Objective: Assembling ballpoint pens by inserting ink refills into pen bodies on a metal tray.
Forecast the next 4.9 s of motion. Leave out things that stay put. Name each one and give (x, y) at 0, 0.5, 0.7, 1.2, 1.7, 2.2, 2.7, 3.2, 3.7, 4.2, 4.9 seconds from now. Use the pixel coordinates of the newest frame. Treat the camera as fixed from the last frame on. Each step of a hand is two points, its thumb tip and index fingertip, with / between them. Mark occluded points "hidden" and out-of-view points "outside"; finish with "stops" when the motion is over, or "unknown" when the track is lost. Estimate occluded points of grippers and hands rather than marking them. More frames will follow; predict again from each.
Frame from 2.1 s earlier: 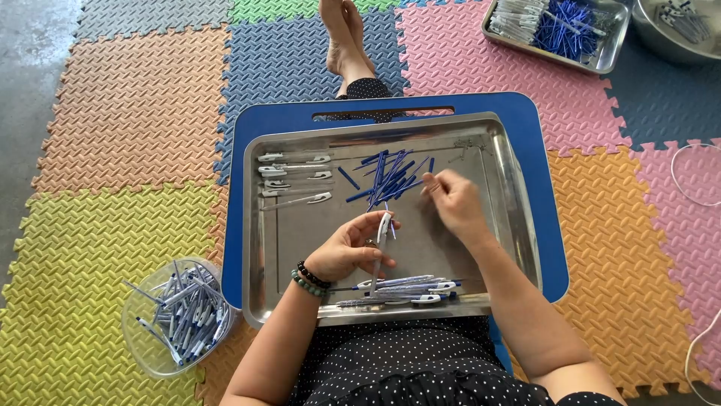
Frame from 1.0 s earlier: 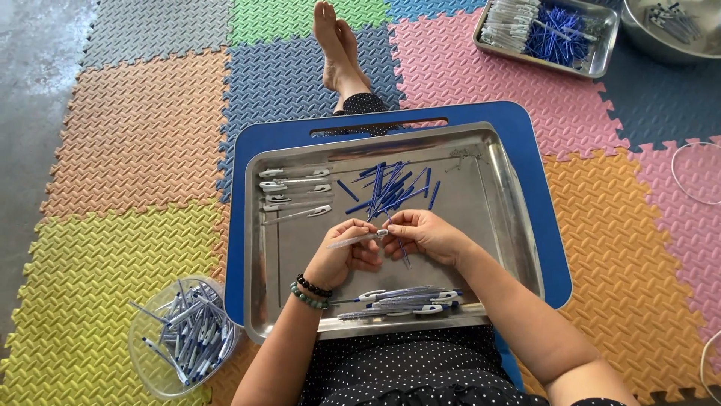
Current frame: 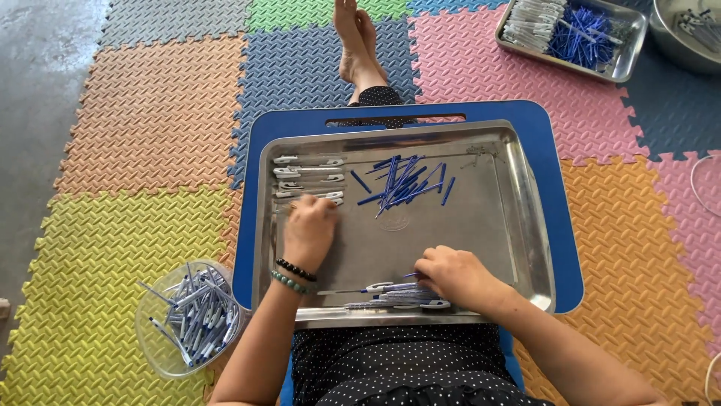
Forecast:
blue ink refill: (415, 274) (413, 267) (407, 254) (445, 192) (420, 209) (444, 200) (424, 216) (421, 219) (416, 231) (429, 211) (455, 196)
clear pen barrel with white clip: hidden (391, 278) (382, 280) (389, 246) (377, 234) (407, 225) (388, 237) (390, 236) (390, 233) (389, 241) (389, 235)
left hand: (334, 218)/(334, 210) (397, 274)/(397, 270) (402, 271)/(407, 260) (388, 239)/(388, 212) (369, 222)/(376, 212) (393, 241)/(391, 235) (390, 247)/(390, 220) (397, 244)/(390, 221) (398, 244)/(387, 226) (394, 244)/(388, 226) (394, 240)/(389, 220)
right hand: (422, 283)/(426, 274) (423, 269)/(427, 265) (417, 252)/(415, 249) (446, 186)/(432, 199) (413, 209)/(410, 212) (429, 201)/(431, 201) (399, 224)/(405, 221) (394, 228)/(400, 223) (391, 237)/(397, 232) (404, 218)/(417, 202) (432, 201)/(442, 188)

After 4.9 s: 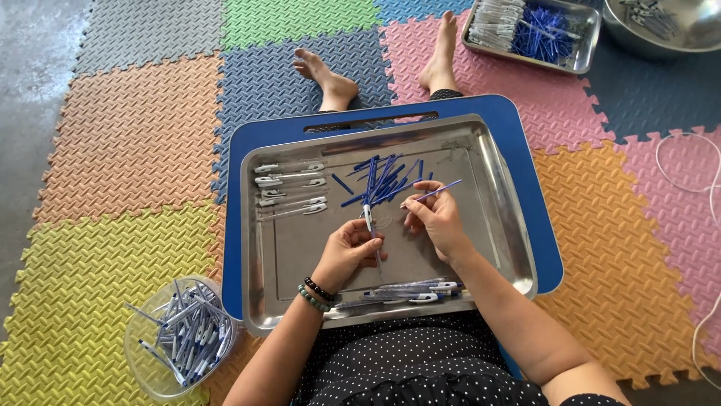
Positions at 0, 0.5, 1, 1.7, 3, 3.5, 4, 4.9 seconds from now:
blue ink refill: (433, 193) (442, 191) (436, 192) (434, 194) (441, 192) (443, 192) (443, 190) (573, 187)
clear pen barrel with white clip: (373, 237) (371, 244) (367, 242) (369, 241) (374, 238) (373, 235) (368, 237) (359, 218)
right hand: (411, 199)/(419, 186) (417, 197)/(426, 185) (412, 201)/(420, 187) (410, 201)/(417, 188) (417, 199)/(424, 186) (419, 198)/(426, 185) (420, 197)/(428, 185) (545, 181)/(550, 180)

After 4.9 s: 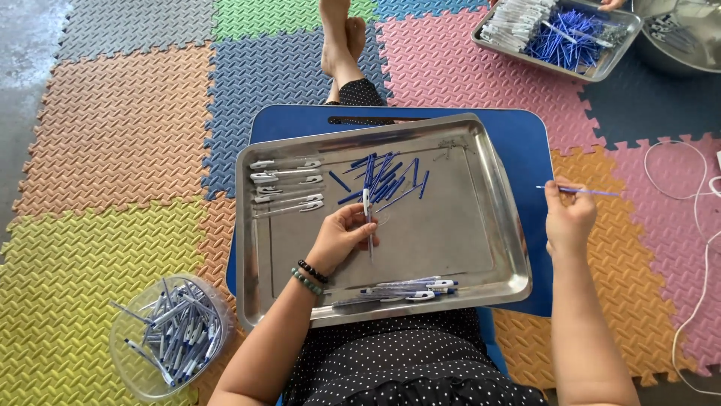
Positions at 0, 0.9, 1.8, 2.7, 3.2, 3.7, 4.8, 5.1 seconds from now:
blue lap desk: (394, 208) (398, 203) (380, 215) (389, 220) stops
blue ink refill: (579, 191) (583, 191) (555, 180) (402, 192) (410, 186) (400, 196) (364, 224) (375, 210)
clear pen barrel with white clip: (368, 223) (370, 208) (370, 208) (374, 234) (372, 239) (368, 243) (352, 241) (348, 262)
left hand: (373, 227)/(373, 208) (228, 194)/(242, 205) (231, 229)/(196, 217) (374, 236)/(373, 222) (370, 245)/(372, 230) (367, 244)/(371, 232) (349, 226)/(355, 221) (353, 238)/(359, 229)
right hand: (550, 184)/(555, 182) (557, 183)/(559, 193) (531, 177)/(533, 185) (379, 193)/(385, 204) (386, 187)/(390, 198) (380, 197)/(383, 203) (375, 204)/(362, 218) (387, 193)/(386, 187)

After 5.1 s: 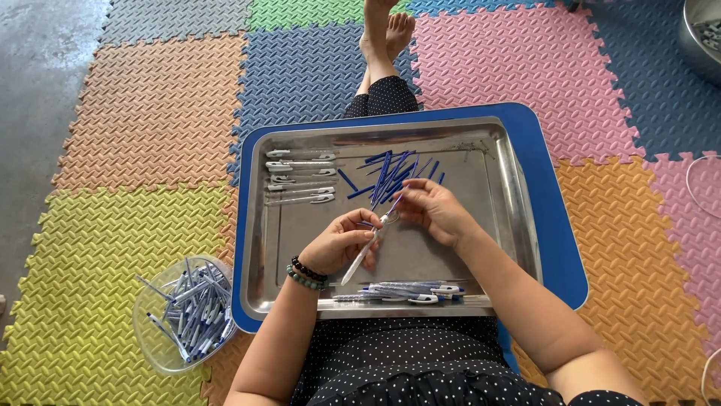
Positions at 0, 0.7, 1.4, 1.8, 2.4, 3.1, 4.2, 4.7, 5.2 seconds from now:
blue ink refill: (394, 205) (399, 208) (423, 185) (424, 175) (426, 175) (430, 174) (431, 148) (434, 177) (419, 202)
clear pen barrel with white clip: (363, 253) (361, 247) (340, 226) (300, 181) (309, 194) stops
clear pen barrel with white clip: hidden hidden hidden hidden hidden hidden (419, 270) (382, 216) (386, 219)
left hand: (370, 231)/(377, 223) (367, 229)/(375, 225) (343, 208)/(352, 194) (293, 189)/(297, 180) (293, 189)/(296, 174) (372, 242)/(374, 235) (421, 272)/(420, 267) (384, 218)/(380, 195) (392, 223)/(382, 201)
right hand: (407, 189)/(407, 183) (406, 197)/(398, 203) (424, 185)/(430, 181) (415, 193)/(425, 185) (468, 143)/(480, 146) (425, 184)/(427, 206) (422, 168)/(421, 187) (404, 188)/(408, 184) (386, 212)/(392, 204)

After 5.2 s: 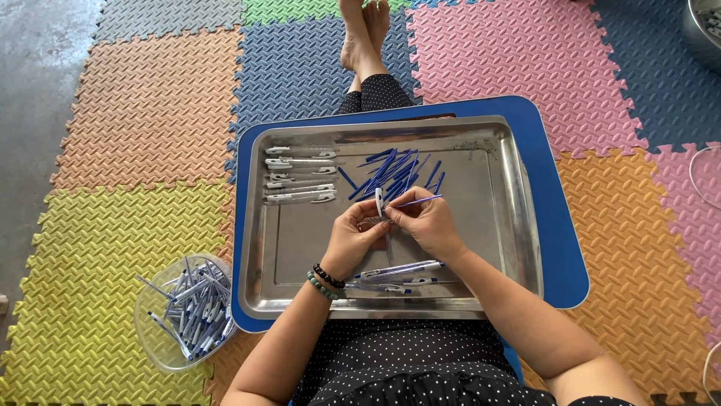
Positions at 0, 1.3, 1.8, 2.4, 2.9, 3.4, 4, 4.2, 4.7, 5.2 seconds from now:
blue ink refill: (416, 202) (399, 196) (407, 208) (391, 233) (381, 218) (403, 195) (456, 160) (519, 139) (515, 146) (448, 183)
clear pen barrel with white clip: (383, 220) (393, 236) (398, 245) (390, 249) (366, 236) (362, 243) (358, 220) (313, 182) (305, 186) (305, 186)
left hand: (390, 223)/(380, 201) (397, 240)/(392, 215) (400, 254)/(400, 228) (390, 238)/(393, 218) (369, 217)/(375, 218) (367, 221)/(372, 220) (344, 198)/(351, 196) (303, 184)/(295, 174) (330, 204)/(326, 189) (409, 285)/(407, 277)
right hand: (383, 213)/(389, 204) (403, 191)/(399, 197) (407, 192)/(405, 202) (417, 182)/(425, 164) (395, 206)/(387, 202) (399, 200)/(391, 198) (432, 176)/(431, 171) (488, 148)/(493, 148) (479, 152)/(483, 148) (414, 194)/(419, 191)

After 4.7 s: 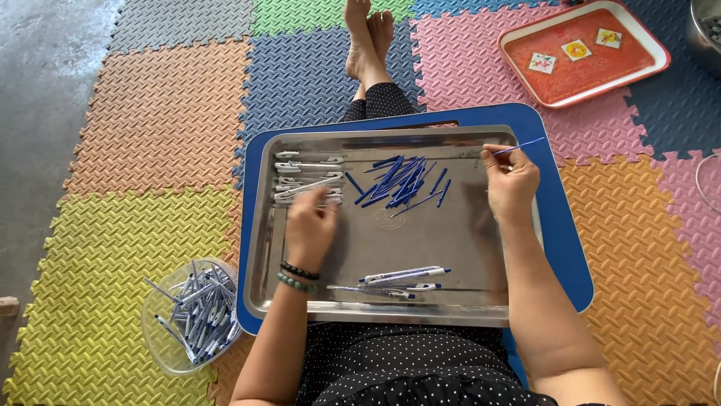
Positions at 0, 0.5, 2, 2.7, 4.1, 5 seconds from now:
blue ink refill: (517, 147) (451, 183) (412, 220) (395, 194) (389, 225) (401, 205)
clear pen barrel with white clip: (406, 273) (411, 276) (386, 231) (389, 240) (387, 253) (382, 257)
left hand: (333, 204)/(329, 189) (411, 284)/(410, 277) (386, 233)/(382, 212) (388, 238)/(391, 219) (383, 242)/(388, 221) (381, 241)/(388, 227)
right hand: (482, 153)/(486, 148) (417, 194)/(422, 191) (385, 228)/(389, 223) (406, 197)/(411, 184) (395, 212)/(388, 223) (407, 200)/(398, 204)

